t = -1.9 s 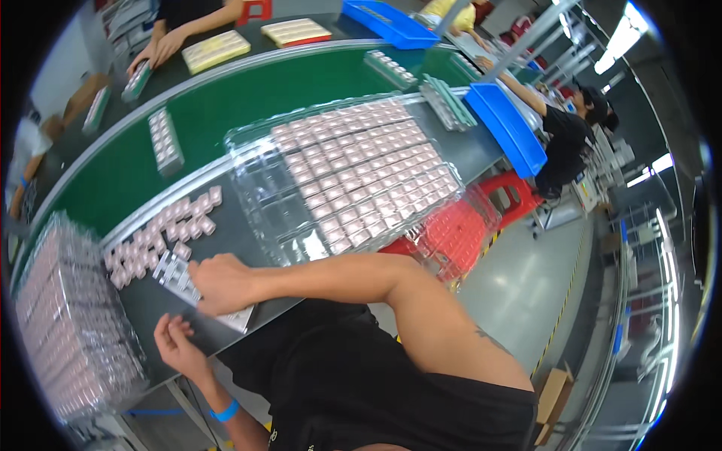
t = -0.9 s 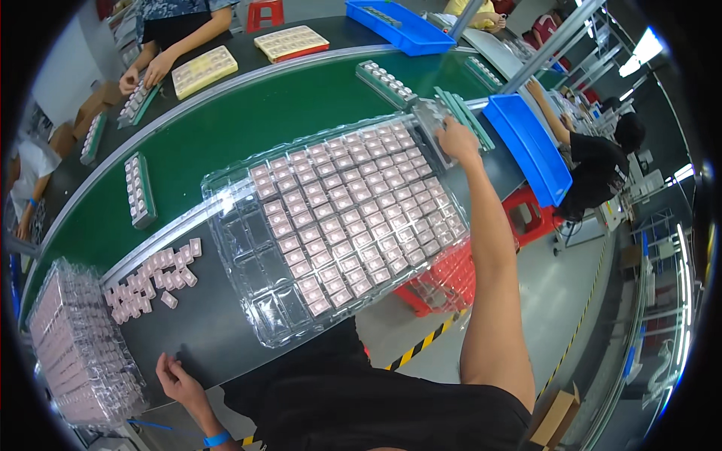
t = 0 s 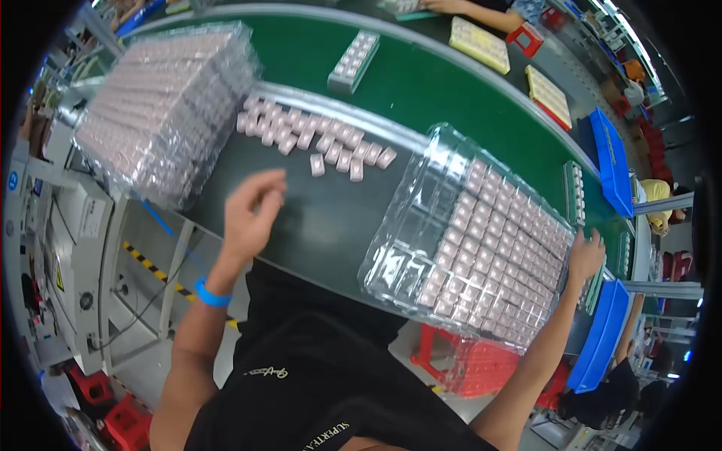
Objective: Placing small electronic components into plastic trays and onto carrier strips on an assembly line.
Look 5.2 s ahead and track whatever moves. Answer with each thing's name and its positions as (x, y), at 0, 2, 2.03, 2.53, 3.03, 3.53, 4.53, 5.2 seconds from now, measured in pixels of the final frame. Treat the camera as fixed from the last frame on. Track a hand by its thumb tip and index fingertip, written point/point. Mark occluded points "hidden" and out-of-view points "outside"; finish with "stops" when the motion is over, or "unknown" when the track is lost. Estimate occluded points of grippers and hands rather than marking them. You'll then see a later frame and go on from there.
metal carrier strip: (354, 61) (336, 112) (328, 129) (290, 207) (304, 216) (293, 214) (282, 174) (291, 214)
green carrier cover plate: (354, 59) (313, 113) (304, 129) (276, 209) (291, 215) (294, 215) (295, 197) (595, 276)
left hand: (272, 194)/(280, 175) (46, 269)/(43, 228) (46, 269)/(42, 225) (38, 273)/(31, 207) (280, 207)/(276, 204) (271, 203)/(266, 196) (261, 187)/(263, 162) (226, 180)/(224, 162)
right hand: (581, 233)/(594, 230) (336, 121)/(365, 103) (325, 150)/(355, 124) (292, 243)/(311, 202) (315, 214)/(319, 204) (306, 215)/(306, 206) (301, 227)/(293, 184) (585, 274)/(589, 270)

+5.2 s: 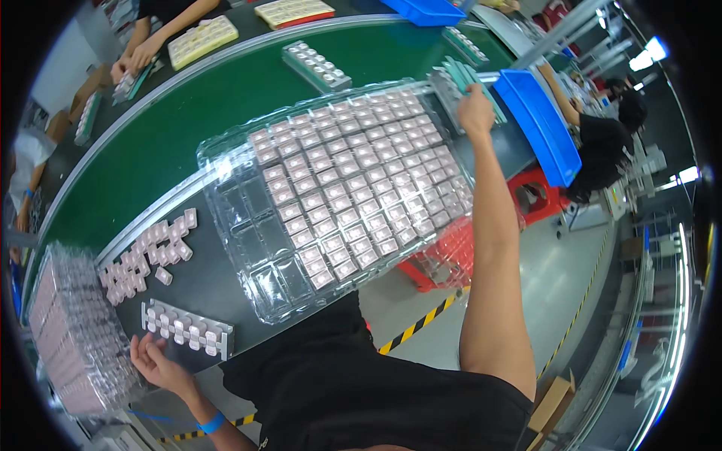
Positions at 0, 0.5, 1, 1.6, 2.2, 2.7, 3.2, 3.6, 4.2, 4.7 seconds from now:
green carrier cover plate: (473, 90) (457, 76) (445, 101) stops
small pink component: hidden hidden hidden hidden (193, 327) (181, 357) (194, 361) (195, 358) (199, 336) (201, 332)
small pink component: hidden hidden hidden hidden (210, 318) (187, 335) (190, 346) (193, 342) (198, 320) (194, 313)
small pink component: hidden hidden hidden hidden hidden hidden (222, 328) (209, 303) (190, 307) (186, 299)
left hand: (145, 344)/(133, 335) (165, 333)/(157, 326) (195, 340)/(182, 333) (194, 340)/(184, 331) (198, 332)/(186, 325) (178, 361)/(168, 337) (181, 355)/(176, 332) (178, 354)/(183, 328) (182, 334)/(186, 304) (182, 333)/(181, 298)
right hand: (465, 97)/(466, 91) (453, 78)/(458, 68) (230, 238)/(216, 213) (248, 261)/(230, 236) (207, 324)/(205, 308) (183, 329)/(169, 321) (223, 330)/(216, 313) (208, 304)/(199, 297) (189, 309)/(182, 301) (194, 309)/(188, 299)

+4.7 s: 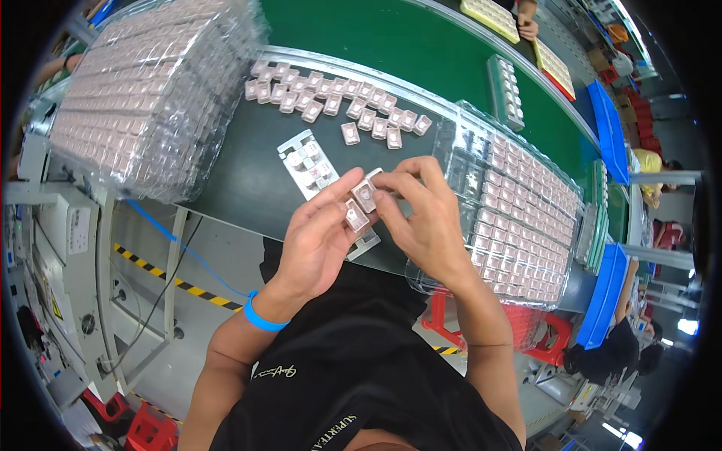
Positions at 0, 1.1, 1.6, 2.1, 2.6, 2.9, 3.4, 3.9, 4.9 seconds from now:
small pink component: (354, 218) (354, 225) (376, 212) (500, 153) (478, 148) (477, 146) hidden hidden hidden
small pink component: (364, 196) (474, 138) stops
small pink component: (375, 178) (476, 128) stops
small pink component: hidden hidden hidden hidden hidden hidden (339, 201) (429, 152) (472, 162)
small pink component: hidden hidden hidden hidden hidden hidden (329, 220) (297, 219) (354, 220)
left hand: (338, 201)/(359, 172) (340, 216)/(352, 175) (355, 194)/(376, 166) (304, 208)/(317, 163) (248, 200)/(256, 161) (242, 201)/(245, 168) (332, 233)/(329, 218) (292, 227)/(289, 211) (343, 231)/(347, 202)
right hand: (380, 196)/(383, 183) (476, 134)/(475, 133) (406, 212)/(410, 191) (494, 154)/(495, 142) (484, 150)/(481, 144) (482, 151)/(482, 147) (339, 204)/(351, 191) (437, 153)/(429, 138) (422, 212)/(425, 190)

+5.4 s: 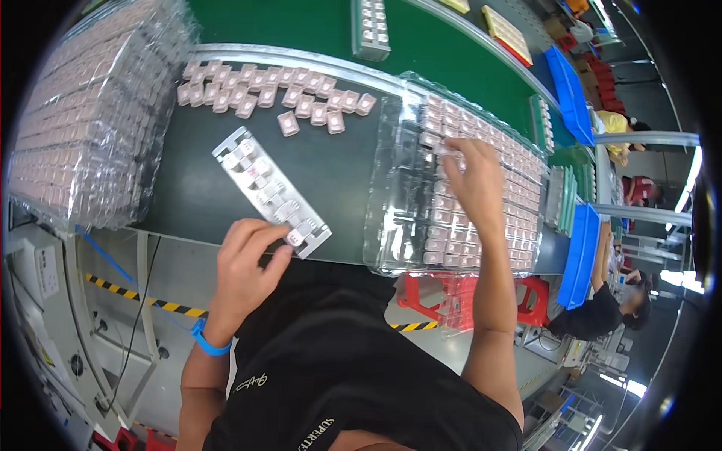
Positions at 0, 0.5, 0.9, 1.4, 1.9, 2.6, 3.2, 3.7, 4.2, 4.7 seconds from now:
small pink component: (450, 156) (432, 153) stops
small pink component: (294, 237) (296, 237) (329, 251) (438, 163) (430, 166) stops
small pink component: hidden hidden hidden (246, 178) (246, 178) (241, 184) (229, 208) (216, 214) (219, 216) (283, 232)
small pink component: hidden hidden hidden (261, 164) (261, 164) (267, 163) (242, 195) (231, 195) (233, 197) (305, 218)
small pink component: hidden hidden hidden (247, 147) (247, 147) (247, 147) (247, 147) (257, 148) (420, 120) (426, 185)
left hand: (285, 246)/(283, 228) (290, 247)/(287, 231) (319, 259)/(320, 234) (240, 210)/(240, 188) (221, 206)/(220, 185) (248, 191)/(242, 173) (236, 205)/(240, 171) (213, 204)/(223, 177) (205, 205)/(221, 175) (271, 223)/(293, 191)
right hand: (450, 158)/(452, 145) (439, 158)/(446, 142) (340, 265)/(329, 236) (446, 170)/(445, 159) (439, 157)/(437, 149) (278, 171)/(279, 153) (253, 179)/(241, 168) (256, 154)/(262, 139) (426, 117)/(418, 103) (433, 186)/(432, 181)

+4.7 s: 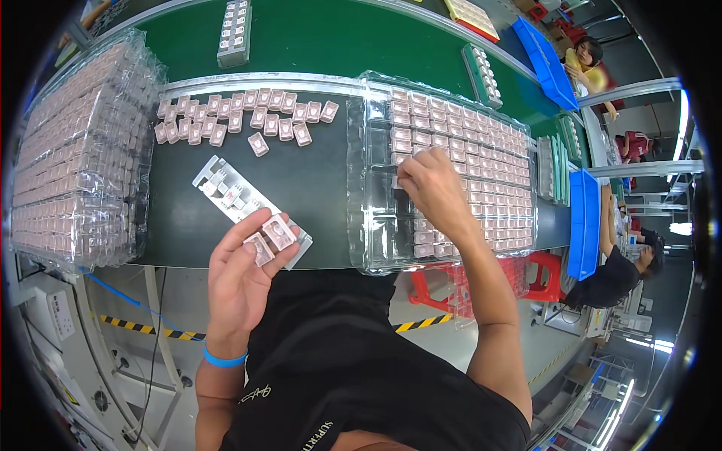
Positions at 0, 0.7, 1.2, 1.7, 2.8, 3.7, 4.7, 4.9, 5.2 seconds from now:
metal carrier strip: (249, 206) (249, 206) (249, 206) (249, 206) (249, 206) (249, 206) (254, 186) (472, 142) (556, 170)
small pink component: (258, 249) (306, 220) (404, 202) stops
small pink component: (279, 232) (316, 200) (402, 187) stops
small pink component: (209, 188) (209, 188) (209, 188) (209, 188) (225, 217) (407, 222) stops
left hand: (248, 243)/(265, 209) (302, 231)/(309, 193) (300, 254)/(285, 194) (202, 248)/(191, 211) (219, 225)/(208, 207) (198, 217)/(195, 199) (178, 218)/(173, 202) (176, 217)/(170, 201) (177, 213)/(173, 196)
right hand: (407, 179)/(405, 174) (325, 225)/(331, 214) (411, 199)/(413, 193) (414, 198)/(413, 195) (250, 224)/(237, 193) (415, 231)/(412, 218) (275, 219)/(280, 173) (443, 181)/(460, 143) (545, 183)/(556, 173)

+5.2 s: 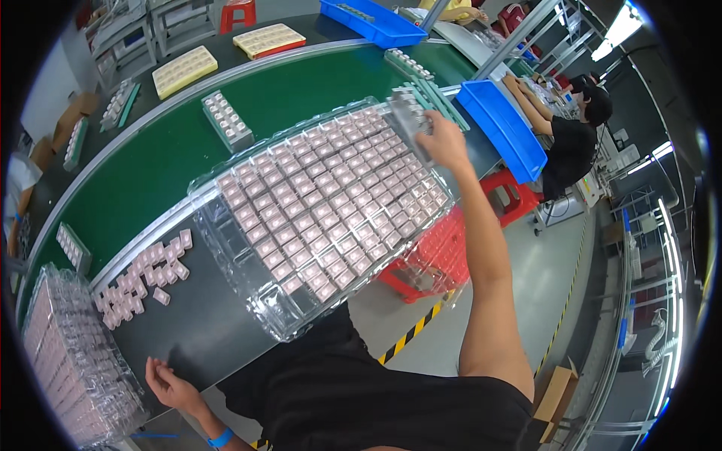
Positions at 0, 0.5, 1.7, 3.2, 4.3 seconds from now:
metal carrier strip: (412, 118) (437, 92) stops
metal carrier strip: (73, 248) (73, 248) hidden (95, 213) (180, 356)
green carrier cover plate: (72, 247) (72, 247) hidden (96, 212) (180, 356)
left hand: (156, 368)/(147, 357) (156, 371)/(149, 362) (182, 364)/(172, 358) (186, 352)/(173, 348) (184, 363)/(172, 361)
right hand: (419, 133)/(426, 114) (438, 98)/(443, 85) (72, 254)/(74, 236) (111, 210)/(93, 183) (197, 350)/(184, 320)

